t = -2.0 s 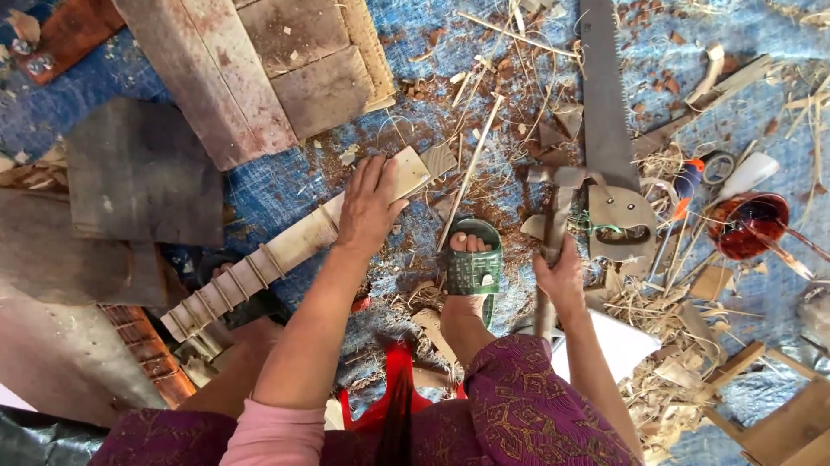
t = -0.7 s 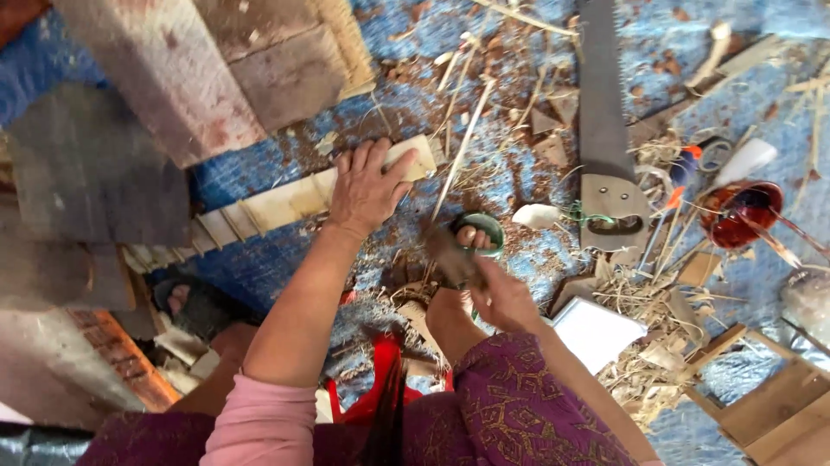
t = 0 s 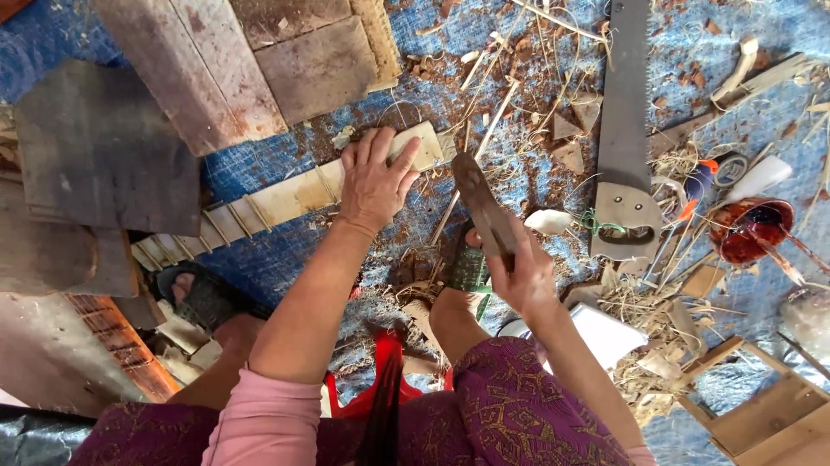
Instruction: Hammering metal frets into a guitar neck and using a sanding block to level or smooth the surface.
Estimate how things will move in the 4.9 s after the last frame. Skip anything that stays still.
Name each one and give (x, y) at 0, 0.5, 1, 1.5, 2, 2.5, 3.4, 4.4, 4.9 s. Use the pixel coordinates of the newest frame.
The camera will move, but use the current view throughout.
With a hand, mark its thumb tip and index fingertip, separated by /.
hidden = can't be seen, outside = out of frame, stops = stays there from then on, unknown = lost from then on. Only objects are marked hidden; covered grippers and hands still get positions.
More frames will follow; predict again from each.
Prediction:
pale wooden guitar neck with frets: (288, 198) (287, 202) (287, 200) (303, 206) (314, 211) (303, 211) (286, 200) (288, 216) (335, 185)
claw hammer: (493, 227) (498, 234) (518, 223) (527, 235) (531, 237) (523, 233) (484, 239) (530, 246) (530, 263)
left hand: (418, 170)/(420, 140) (416, 171)/(419, 142) (435, 161)/(419, 143) (434, 175)/(445, 158) (441, 166)/(450, 152) (435, 174)/(426, 149) (417, 158)/(402, 114) (424, 179)/(428, 140) (450, 184)/(474, 177)
right hand: (490, 251)/(504, 220) (478, 254)/(489, 219) (483, 248)/(514, 221) (517, 258)/(539, 228) (513, 259)/(550, 221) (502, 256)/(532, 220) (479, 251)/(488, 219) (527, 268)/(549, 241) (536, 288)/(551, 265)

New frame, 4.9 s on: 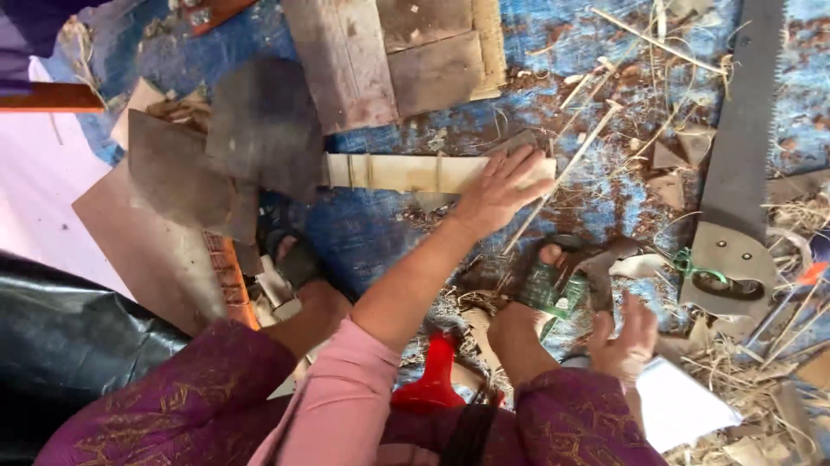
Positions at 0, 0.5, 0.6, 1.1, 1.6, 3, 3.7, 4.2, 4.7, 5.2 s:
claw hammer: (602, 291) (598, 325) stops
left hand: (528, 191)/(554, 185) (426, 180)/(430, 164) (424, 187)/(425, 173) (427, 201)/(428, 184) (439, 200)/(440, 179) (452, 184)/(454, 163) (448, 176)/(450, 159) (485, 171)/(491, 159) (493, 217)/(504, 205) (531, 228)/(537, 225)
right hand: (603, 317)/(625, 295) (720, 312)/(721, 292) (795, 316)/(801, 298) outside outside outside outside outside (591, 238)/(591, 233) (538, 224)/(536, 219)

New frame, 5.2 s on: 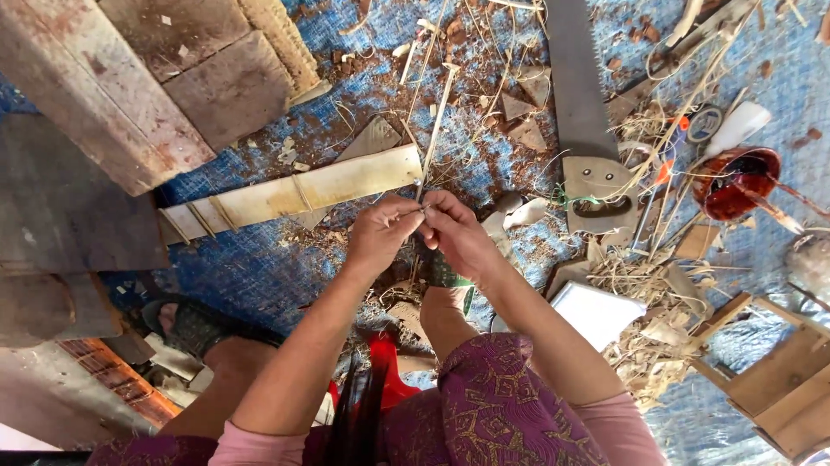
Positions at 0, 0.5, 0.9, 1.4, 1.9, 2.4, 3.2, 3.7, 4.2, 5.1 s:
small metal nail: (421, 211) (425, 177) (421, 172) (419, 169) (417, 170) (418, 178) (419, 170) (420, 172) (418, 178) hidden
left hand: (421, 219)/(426, 214) (411, 174)/(413, 176) (414, 174)/(416, 173) (413, 172)/(415, 173) (410, 167)/(412, 163) (410, 171)/(416, 168) (411, 170)/(415, 167) (411, 169)/(414, 166) (414, 170)/(416, 170) (405, 148)/(411, 150)
right hand: (427, 211)/(424, 206) (440, 182)/(433, 166) (432, 174)/(421, 165) (425, 171)/(419, 167) (426, 172)/(419, 170) (445, 169)/(434, 165) (431, 162)/(419, 155) (435, 163)/(424, 160) (513, 203)/(505, 195) (494, 265)/(502, 237)

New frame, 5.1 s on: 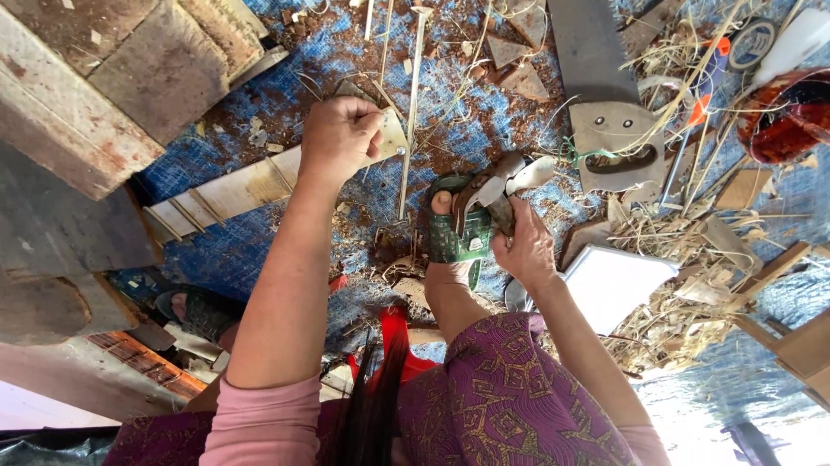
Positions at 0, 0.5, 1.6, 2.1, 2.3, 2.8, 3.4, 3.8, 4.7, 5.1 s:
claw hammer: (504, 217) (503, 218) (507, 224) (478, 180) (472, 171) (476, 169) (434, 154) (444, 74) (433, 68) (439, 68)
left hand: (381, 119)/(389, 121) (387, 123)/(392, 126) (382, 121)/(387, 120) (383, 122)/(387, 122) (380, 122)/(387, 121) (383, 124)/(387, 127) (384, 125)/(388, 123) (385, 120)/(388, 125) (386, 120)/(386, 125) (375, 126)/(373, 111)
right hand: (500, 235)/(507, 204) (502, 233)/(506, 204) (501, 235)/(501, 207) (456, 188)/(457, 170) (450, 181)/(458, 178) (453, 179)/(463, 188) (430, 161)/(446, 122) (392, 127)/(386, 105) (396, 124)/(396, 104) (418, 122)/(392, 112)

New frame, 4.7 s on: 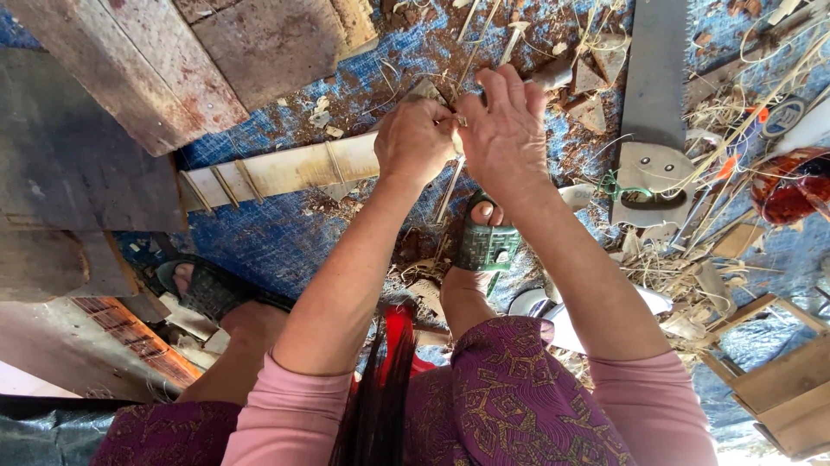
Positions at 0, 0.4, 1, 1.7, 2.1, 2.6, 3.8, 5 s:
claw hammer: (539, 85) (546, 88) (547, 87) (549, 93) (550, 90) (550, 86) (497, 182) (519, 184)
left hand: (455, 123)/(453, 128) (440, 126)/(443, 111) (454, 123)/(454, 125) (451, 121)/(445, 131) stops
right hand: (464, 128)/(468, 109) (487, 131)/(465, 116) (460, 130)/(469, 117) (454, 124)/(460, 120) (452, 118)/(459, 122) (474, 113)/(468, 116) (472, 203)/(492, 164) (491, 207)/(514, 180)

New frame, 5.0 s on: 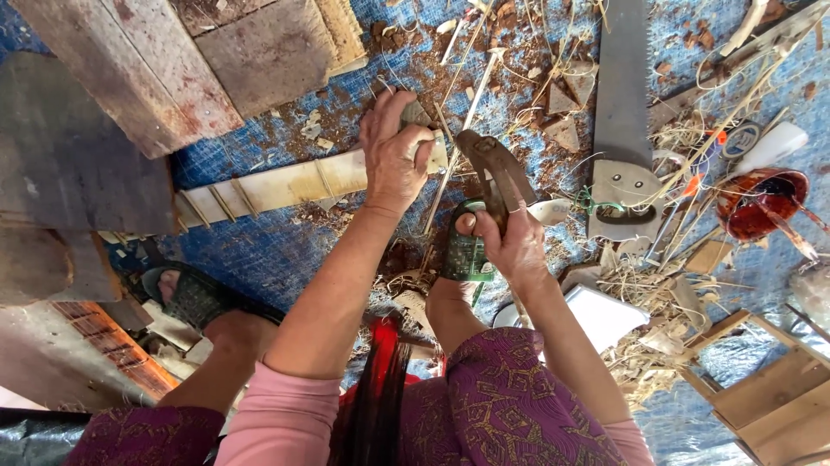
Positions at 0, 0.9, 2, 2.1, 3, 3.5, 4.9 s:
claw hammer: (501, 194) (498, 189) (491, 186) (490, 188) (528, 185) (512, 192) (508, 188)
left hand: (429, 136)/(428, 138) (443, 139)/(435, 140) (431, 139)/(433, 136) (433, 137)/(434, 135) (427, 142)/(426, 117) (436, 135)/(435, 135) (445, 137)/(439, 130)
right hand: (475, 215)/(496, 191) (472, 211)/(488, 182) (466, 209)/(481, 175) (463, 212)/(476, 180) (509, 196)/(518, 181) (480, 207)/(502, 184) (482, 202)/(507, 168)

